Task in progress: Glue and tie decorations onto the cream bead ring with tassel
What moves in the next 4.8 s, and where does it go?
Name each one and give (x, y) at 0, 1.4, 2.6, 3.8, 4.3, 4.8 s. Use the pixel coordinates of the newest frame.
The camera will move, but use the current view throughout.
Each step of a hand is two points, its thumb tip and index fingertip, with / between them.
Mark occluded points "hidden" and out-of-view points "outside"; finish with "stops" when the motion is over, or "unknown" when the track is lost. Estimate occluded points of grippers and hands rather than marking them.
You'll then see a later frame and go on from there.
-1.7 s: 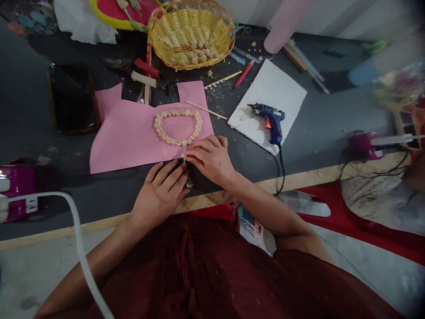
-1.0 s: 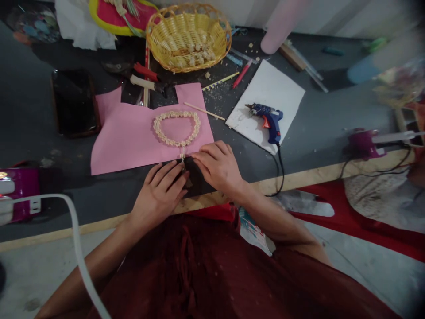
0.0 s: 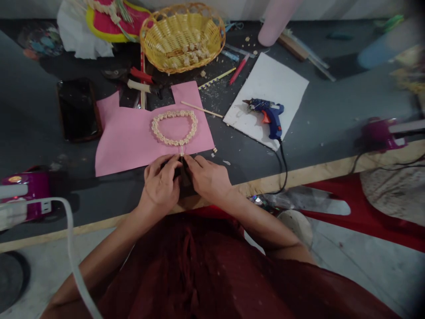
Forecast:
left hand: (178, 175)/(183, 162) (172, 179)/(188, 166) (170, 180)/(184, 166) (174, 179)/(187, 163) (177, 177)/(191, 163) (174, 179)/(188, 165)
right hand: (191, 169)/(185, 155) (194, 182)/(192, 180) (217, 153)/(217, 150) (196, 167)/(200, 166) (197, 169)/(200, 171) (190, 179)/(191, 177)

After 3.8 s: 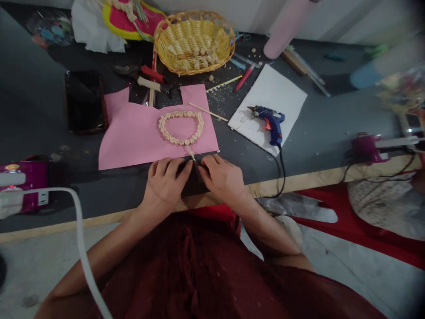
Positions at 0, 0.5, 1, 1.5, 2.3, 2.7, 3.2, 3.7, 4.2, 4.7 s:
blue hot glue gun: (271, 119) (271, 119) (271, 119) (271, 119) (272, 119) (281, 114) (258, 132) (224, 153) stops
right hand: (200, 167)/(204, 167) (202, 169)/(203, 171) (194, 179)/(194, 177) (236, 153)/(232, 152) (269, 127)/(278, 130) (280, 122)/(281, 130) (253, 144)/(247, 141) (226, 163)/(221, 165) (223, 164)/(219, 164) (222, 165)/(219, 165)

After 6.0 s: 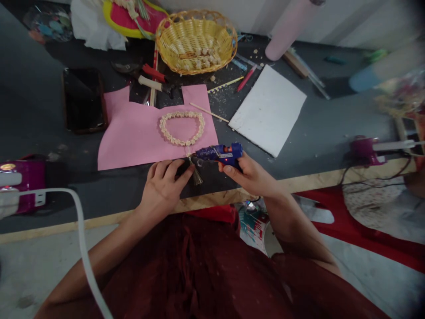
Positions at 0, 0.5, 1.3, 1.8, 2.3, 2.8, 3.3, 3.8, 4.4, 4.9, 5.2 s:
blue hot glue gun: (224, 155) (230, 152) (277, 122) stops
small cream bead: (221, 152) (221, 152) (221, 152) (220, 151) (190, 155) stops
right hand: (224, 167)/(221, 167) (231, 162)/(224, 162) (267, 135)/(264, 132) (222, 151)/(218, 152) (196, 154)/(195, 156) (191, 156)/(194, 157) (192, 154)/(188, 154) (194, 153)/(190, 150) (220, 158)/(218, 157) (205, 156)/(205, 157) (192, 154)/(194, 156)

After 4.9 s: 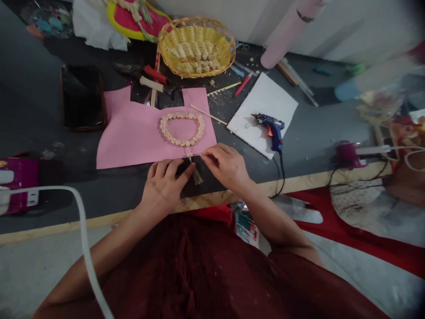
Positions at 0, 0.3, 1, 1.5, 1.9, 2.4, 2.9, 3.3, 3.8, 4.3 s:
blue hot glue gun: (272, 126) (272, 126) (272, 126) (272, 126) (272, 126) (272, 126) (272, 126) (277, 126) (247, 144) (222, 156)
right hand: (205, 156)/(205, 157) (193, 155)/(194, 156) (192, 157)/(188, 153) (190, 155)/(187, 155) (191, 156)/(187, 152) (195, 154)/(190, 150) (277, 137)/(284, 135) (278, 135)/(278, 141) (242, 161)/(239, 154) (222, 169)/(220, 169)

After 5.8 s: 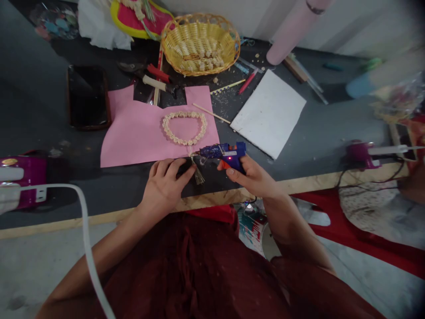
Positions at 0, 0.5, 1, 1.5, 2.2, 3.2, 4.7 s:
blue hot glue gun: (227, 155) (225, 155) (226, 153) (228, 153) (279, 122) (276, 128) (276, 128)
left hand: (180, 179)/(194, 167) (182, 159)/(188, 152) (188, 154)/(190, 152) (190, 154)/(189, 154) (190, 155)/(188, 154) (186, 155)/(188, 156) (188, 156)/(188, 158)
right hand: (226, 169)/(220, 167) (226, 169)/(220, 166) (226, 168)/(220, 165) (229, 169)/(222, 164) (284, 122)/(280, 136) (196, 170)/(199, 171) (196, 172)/(197, 170)

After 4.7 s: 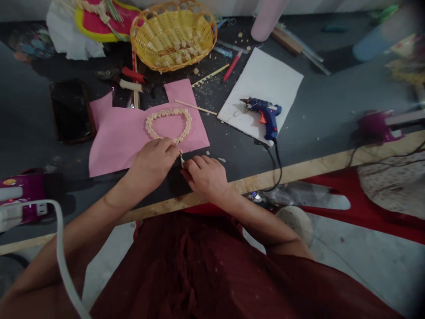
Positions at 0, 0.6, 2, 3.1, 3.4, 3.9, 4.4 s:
left hand: (173, 156)/(175, 157) (176, 154)/(176, 153) (175, 170)/(182, 162) (179, 137)/(176, 140) (186, 174)/(188, 171) (188, 203)/(190, 199) (168, 184)/(182, 167)
right hand: (183, 170)/(187, 168) (190, 159)/(182, 151) (190, 174)/(193, 174) (205, 170)/(200, 168) (207, 169)/(201, 167) (193, 174)/(178, 165) (200, 182)/(186, 177)

